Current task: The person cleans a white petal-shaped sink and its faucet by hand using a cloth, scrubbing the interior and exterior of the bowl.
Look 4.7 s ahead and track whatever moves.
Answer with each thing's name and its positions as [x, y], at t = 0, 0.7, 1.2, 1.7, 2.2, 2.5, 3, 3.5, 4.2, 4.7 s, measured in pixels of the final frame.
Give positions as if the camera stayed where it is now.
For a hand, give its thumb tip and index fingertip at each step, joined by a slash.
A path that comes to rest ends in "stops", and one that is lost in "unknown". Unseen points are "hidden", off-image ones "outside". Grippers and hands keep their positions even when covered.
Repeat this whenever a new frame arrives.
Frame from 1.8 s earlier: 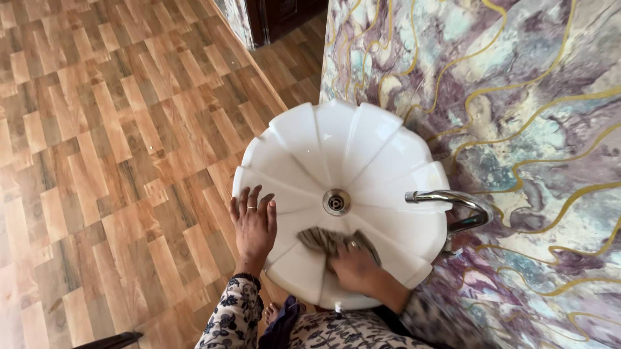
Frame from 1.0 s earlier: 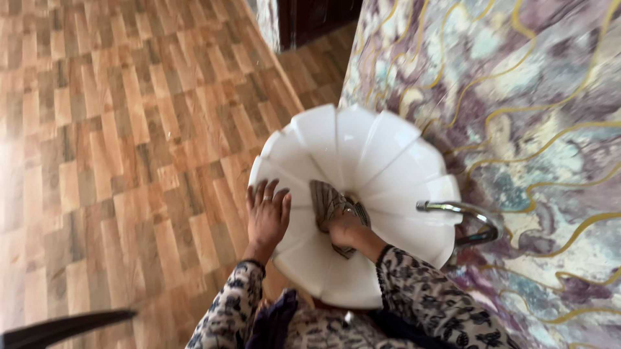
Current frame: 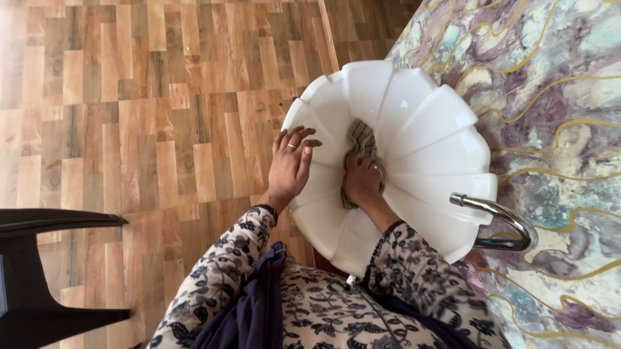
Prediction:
grey striped cloth: [363, 151] [316, 187] [347, 186] [357, 178] [364, 168] [357, 215] [335, 222] [312, 207] [352, 216] [309, 199]
right hand: [345, 179]/[352, 154] [308, 204]/[313, 186] [350, 223]/[354, 187] [357, 216]/[352, 183] [349, 192]/[351, 169] [357, 228]/[355, 214] [350, 250]/[339, 226] [325, 238]/[318, 213] [353, 237]/[349, 202] [302, 217]/[306, 199]

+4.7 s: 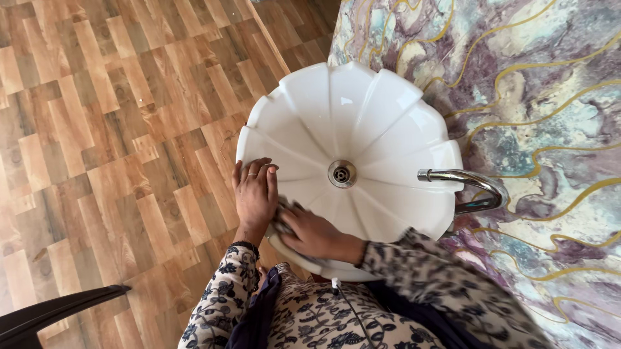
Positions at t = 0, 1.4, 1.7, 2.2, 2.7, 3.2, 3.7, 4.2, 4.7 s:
grey striped cloth: [288, 219] [365, 210] [352, 198] [364, 209] [340, 195] [345, 181] [351, 211] [349, 218] [330, 188]
left hand: [270, 168]/[275, 167] [267, 166]/[270, 166] [275, 168]/[275, 168] [274, 175]/[273, 175] [333, 211]/[330, 165] [340, 188]/[329, 171] [347, 189]/[337, 163] [373, 166]/[364, 172] [316, 144]/[320, 158]
right hand: [287, 239]/[286, 220] [370, 224]/[365, 205] [346, 213]/[348, 198] [373, 228]/[362, 201] [351, 216]/[342, 199] [354, 199]/[356, 166] [349, 216]/[335, 207] [335, 194]/[335, 188] [331, 205]/[341, 178]

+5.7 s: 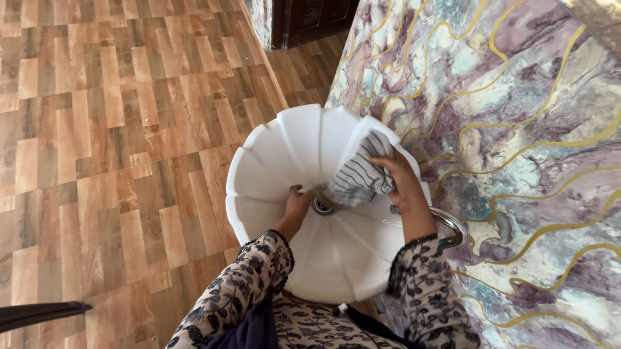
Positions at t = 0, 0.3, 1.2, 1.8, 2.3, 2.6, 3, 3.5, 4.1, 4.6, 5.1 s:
grey striped cloth: [359, 174] [319, 212] [356, 160] [368, 186] [378, 223] [295, 235] [372, 242] [393, 192] [388, 185] [366, 224] [315, 236]
left hand: [310, 191]/[300, 187] [262, 177]/[261, 165] [300, 197]/[296, 180] [295, 204]/[292, 192] [297, 211]/[294, 199] [295, 202]/[290, 189] [286, 212]/[282, 194] [325, 182]/[332, 157] [307, 162]/[325, 144] [301, 177]/[309, 169] [302, 169]/[310, 169]
right hand: [371, 163]/[369, 153] [302, 225]/[308, 204] [349, 157]/[358, 142] [335, 206]/[348, 188] [355, 243]/[369, 222] [272, 257]/[283, 238] [328, 252]/[340, 232] [354, 216]/[364, 200] [355, 204]/[371, 181] [341, 251]/[352, 228] [300, 249]/[315, 242]

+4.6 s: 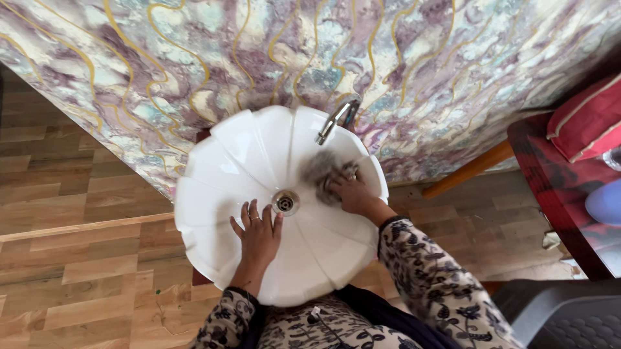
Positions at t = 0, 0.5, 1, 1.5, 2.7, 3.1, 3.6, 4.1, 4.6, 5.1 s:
grey striped cloth: [327, 174] [327, 218] [314, 231] [244, 179] [220, 196] [258, 145] [268, 144] [281, 142] [284, 141] [294, 173]
left hand: [280, 216]/[268, 208] [273, 213]/[269, 207] [278, 221]/[275, 211] [243, 210]/[234, 191] [227, 207]/[222, 182] [239, 200]/[234, 178] [244, 205]/[244, 174] [247, 200]/[244, 169] [249, 205]/[242, 179] [255, 202]/[243, 183]
right hand: [343, 201]/[326, 186] [336, 232]/[330, 219] [334, 234]/[325, 222] [247, 221]/[240, 210] [231, 204]/[236, 193] [253, 175]/[259, 153] [260, 176]/[267, 158] [280, 164]/[284, 152] [283, 162]/[278, 163] [307, 184]/[306, 178]

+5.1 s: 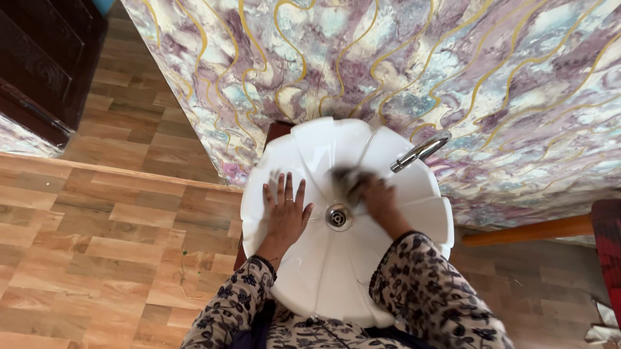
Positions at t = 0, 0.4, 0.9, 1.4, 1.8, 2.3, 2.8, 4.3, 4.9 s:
grey striped cloth: [351, 182] [331, 237] [337, 271] [349, 214] [348, 200] [357, 179] [355, 173] [376, 158] [358, 168]
left hand: [315, 205]/[307, 182] [320, 207]/[313, 181] [326, 212]/[313, 187] [327, 215]/[318, 191] [329, 214]/[318, 191] [329, 213]/[318, 190] [333, 214]/[324, 188] [343, 217]/[335, 192] [341, 219]/[332, 196]
right hand: [363, 197]/[362, 191] [348, 255]/[332, 249] [360, 300]/[339, 287] [363, 245]/[351, 228] [343, 225]/[332, 209] [350, 208]/[350, 204] [348, 206]/[340, 200] [367, 182]/[376, 162] [349, 185]/[355, 168]

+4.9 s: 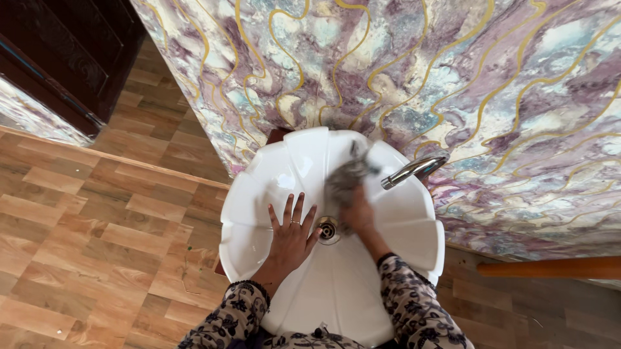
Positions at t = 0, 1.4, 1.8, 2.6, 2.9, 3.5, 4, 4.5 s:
grey striped cloth: [349, 179] [313, 223] [315, 202] [304, 286] [384, 215] [383, 187] [311, 213] [265, 233]
right hand: [338, 196]/[348, 179] [323, 234]/[314, 212] [317, 233]/[313, 215] [321, 304]/[309, 281] [379, 247]/[383, 229] [388, 219]/[390, 201] [323, 231]/[317, 225] [299, 249]/[291, 233]

